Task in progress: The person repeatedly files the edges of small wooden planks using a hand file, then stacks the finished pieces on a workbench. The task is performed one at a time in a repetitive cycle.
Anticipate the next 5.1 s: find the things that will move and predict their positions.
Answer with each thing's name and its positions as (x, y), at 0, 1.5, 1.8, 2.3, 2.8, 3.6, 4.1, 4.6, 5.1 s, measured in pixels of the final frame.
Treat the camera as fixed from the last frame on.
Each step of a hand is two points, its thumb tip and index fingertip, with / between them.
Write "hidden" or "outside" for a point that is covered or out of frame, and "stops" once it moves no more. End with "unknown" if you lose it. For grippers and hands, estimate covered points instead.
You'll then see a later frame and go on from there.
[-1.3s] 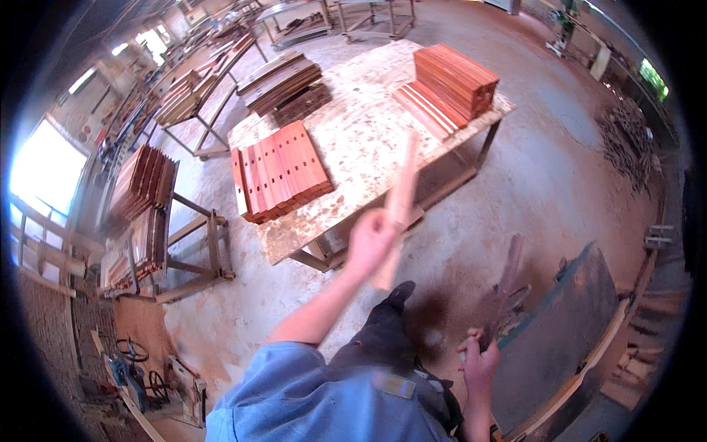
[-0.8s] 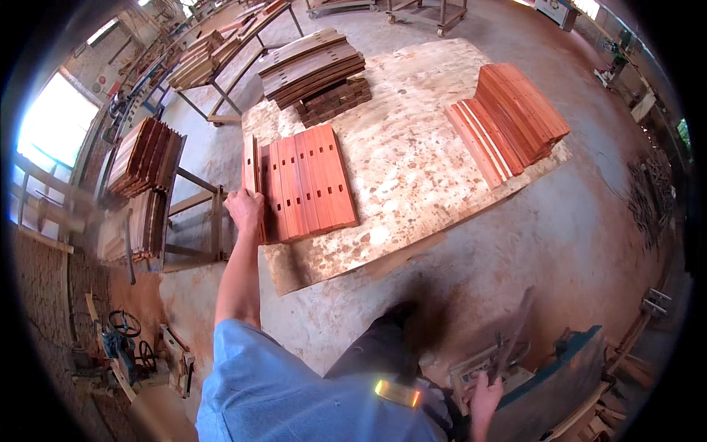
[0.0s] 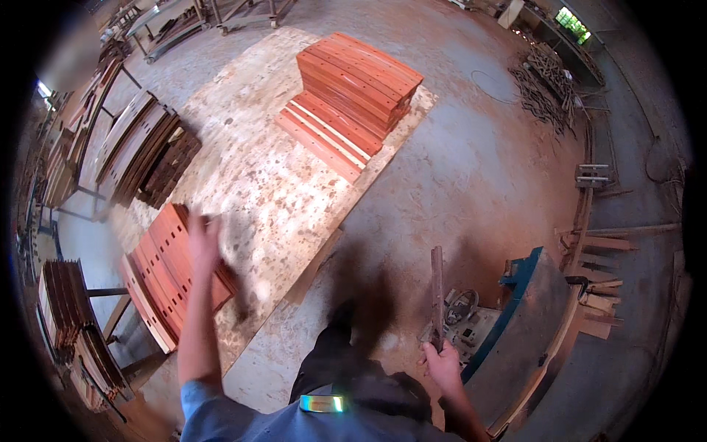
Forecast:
long dark file-like stick: (437, 298) (469, 420) outside outside (460, 441) (501, 401) (524, 369) (486, 395) (476, 395)
pale slotted wooden plank: (316, 149) (476, 364) (495, 411) (501, 396) (510, 383) (535, 336) (550, 303) (555, 315) (418, 318)
left hand: (215, 218)/(197, 205) (462, 355)/(469, 349) (486, 407)/(490, 399) (496, 393)/(491, 386) (504, 382)/(500, 373) (533, 334)/(528, 331) (549, 298)/(546, 299) (545, 320)/(548, 320) (412, 336)/(409, 327)
right hand: (426, 346)/(427, 347) outside/(438, 438) outside outside outside (483, 424)/(486, 418) (509, 386)/(508, 381) (472, 420)/(474, 412) (464, 425)/(465, 417)

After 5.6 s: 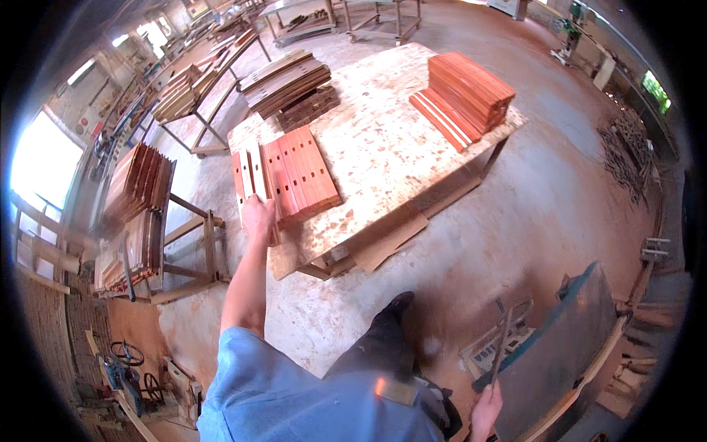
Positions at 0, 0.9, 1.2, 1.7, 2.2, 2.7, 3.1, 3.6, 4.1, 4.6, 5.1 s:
long dark file-like stick: (500, 348) (495, 298) (498, 300) (496, 322) (491, 350) (467, 435) outside outside outside stops
cream and red wooden plank: hidden (441, 120) (441, 120) (440, 123) (478, 187) (536, 336) (542, 373) (540, 393) (536, 411) (530, 421) (527, 419)
left hand: (268, 202)/(259, 202) (264, 182)/(253, 174) (428, 151)/(413, 143) (451, 156)/(449, 152) (459, 186)/(473, 198) (526, 325)/(527, 327) (540, 354)/(543, 359) (544, 366)/(541, 381) (539, 387)/(533, 400) (530, 403)/(529, 408) (526, 406)/(523, 407)
right hand: (489, 386)/(491, 376) (489, 331)/(493, 324) (491, 333)/(495, 326) (483, 353)/(486, 349) (472, 382)/(480, 375) outside outside outside outside outside outside

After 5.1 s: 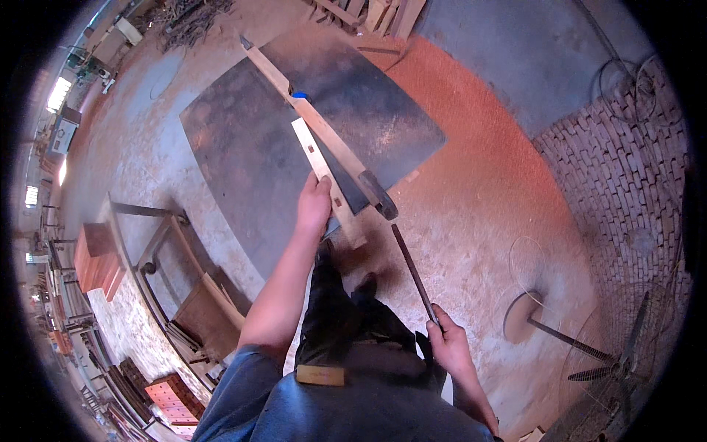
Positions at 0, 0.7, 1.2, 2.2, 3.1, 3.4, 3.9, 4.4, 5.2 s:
long dark file-like stick: (415, 277) (398, 265) (377, 231) (293, 127) (295, 230) (236, 247) (187, 253) (188, 250) (213, 252)
cream and red wooden plank: (328, 182) (331, 164) (313, 140) (262, 76) (147, 325) (163, 405) (182, 422) (189, 423) (189, 423)
left hand: (323, 178)/(332, 177) (337, 173)/(323, 163) (317, 144)/(304, 138) (277, 85)/(265, 87) (160, 329)/(161, 328) (174, 399)/(177, 404) (195, 420)/(197, 425) (130, 296)/(133, 304) (128, 295)/(131, 286)
right hand: (430, 324)/(433, 308) (417, 309)/(421, 293) (394, 273)/(400, 258) (306, 153)/(312, 145) (329, 250)/(326, 241) (264, 261)/(265, 252) (204, 262)/(209, 252) (198, 264)/(201, 254) (228, 272)/(231, 262)

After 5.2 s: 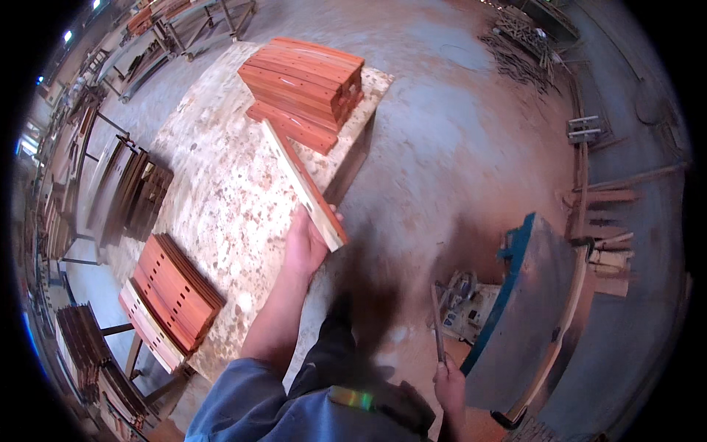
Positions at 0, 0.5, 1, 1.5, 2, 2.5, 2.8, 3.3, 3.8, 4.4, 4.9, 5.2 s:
long dark file-like stick: (437, 327) (466, 401) (468, 439) (469, 441) (480, 429) (501, 405) (518, 380) (541, 341) (493, 377) (470, 367) (426, 305) (420, 284)
cream and red wooden plank: (304, 185) (457, 338) (508, 393) (524, 377) (529, 369) (542, 337) (555, 314) (565, 276) (550, 305) (255, 331) (147, 314) (150, 309)
left hand: (309, 205)/(323, 202) (428, 326)/(448, 323) (490, 387)/(497, 377) (513, 376)/(511, 361) (516, 366)/(514, 355) (531, 334)/(525, 328) (544, 310)/(538, 306) (555, 282)/(548, 271) (526, 310)/(527, 304) (254, 316)/(251, 310) (166, 315)/(159, 318) (176, 288)/(160, 284)
right hand: (440, 366)/(441, 355) (456, 432)/(460, 421) outside outside outside (486, 430)/(488, 423) (502, 407)/(504, 400) (528, 368)/(527, 363) (478, 408)/(481, 400) (468, 400)/(467, 389) (443, 345)/(443, 334) (435, 328)/(439, 316)

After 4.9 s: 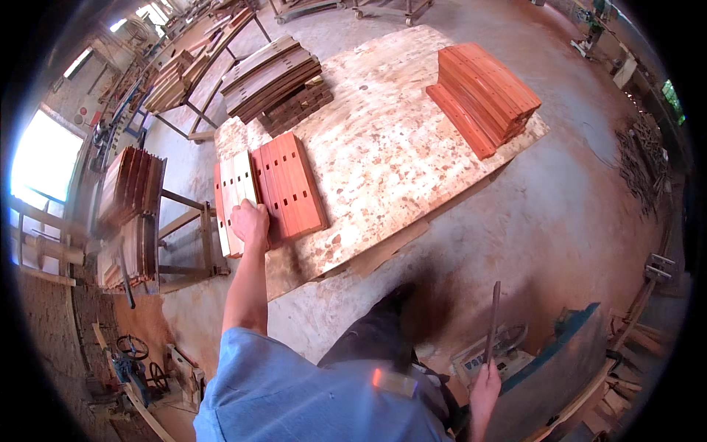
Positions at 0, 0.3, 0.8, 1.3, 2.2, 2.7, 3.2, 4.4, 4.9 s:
long dark file-like stick: (492, 326) (497, 307) (502, 332) (500, 330) outside outside outside (513, 435) (507, 432)
red slotted wooden plank: (457, 123) (457, 123) (455, 122) (451, 132) (498, 399) outside (506, 435) (571, 388) (573, 367)
left hand: (258, 207)/(248, 207) (286, 191)/(272, 179) (483, 159)/(463, 146) (455, 165)/(458, 165) (474, 401)/(475, 400) outside/(488, 436) (495, 436)/(499, 426) (562, 390)/(562, 383) (562, 366)/(566, 356)
right hand: (484, 368)/(487, 359) (489, 349)/(494, 342) (489, 363)/(491, 358) (488, 360)/(491, 355) outside outside outside outside outside

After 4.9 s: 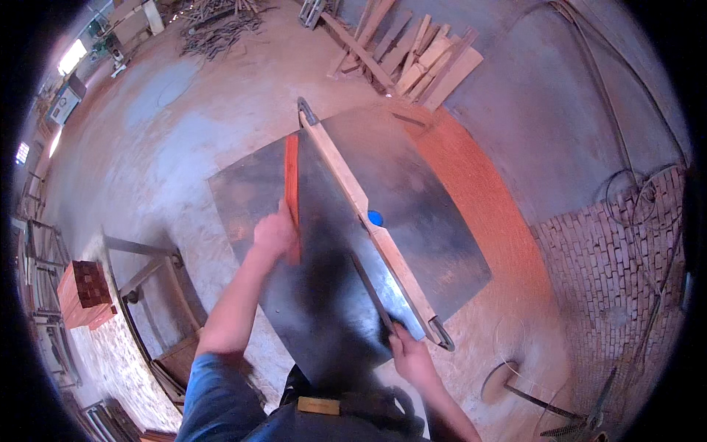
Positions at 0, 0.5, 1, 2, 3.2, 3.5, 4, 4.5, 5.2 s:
long dark file-like stick: (373, 295) (375, 314) (323, 338) (204, 332) (344, 361) (411, 369) (449, 368) (452, 381) (436, 377)
red slotted wooden plank: (292, 199) (241, 285) (176, 428) outside hidden hidden hidden hidden hidden
orange-red slotted wooden plank: (103, 321) (103, 321) (103, 321) (103, 321) (177, 386) (252, 380) (358, 352) (394, 316) (394, 295)
left hand: (290, 216)/(282, 208) (250, 291)/(252, 289) (178, 431)/(180, 429) (125, 347)/(122, 351) (177, 385)/(181, 368) (241, 373)/(256, 359) (327, 352)/(342, 336) (384, 305)/(391, 294) (389, 289)/(368, 276)
right hand: (392, 338)/(392, 324) (404, 353)/(403, 339) (360, 363)/(352, 351) (224, 362)/(227, 349) (378, 392)/(374, 377) (430, 400)/(428, 385) (454, 404)/(456, 390) (453, 415)/(455, 403) (447, 409)/(449, 394)

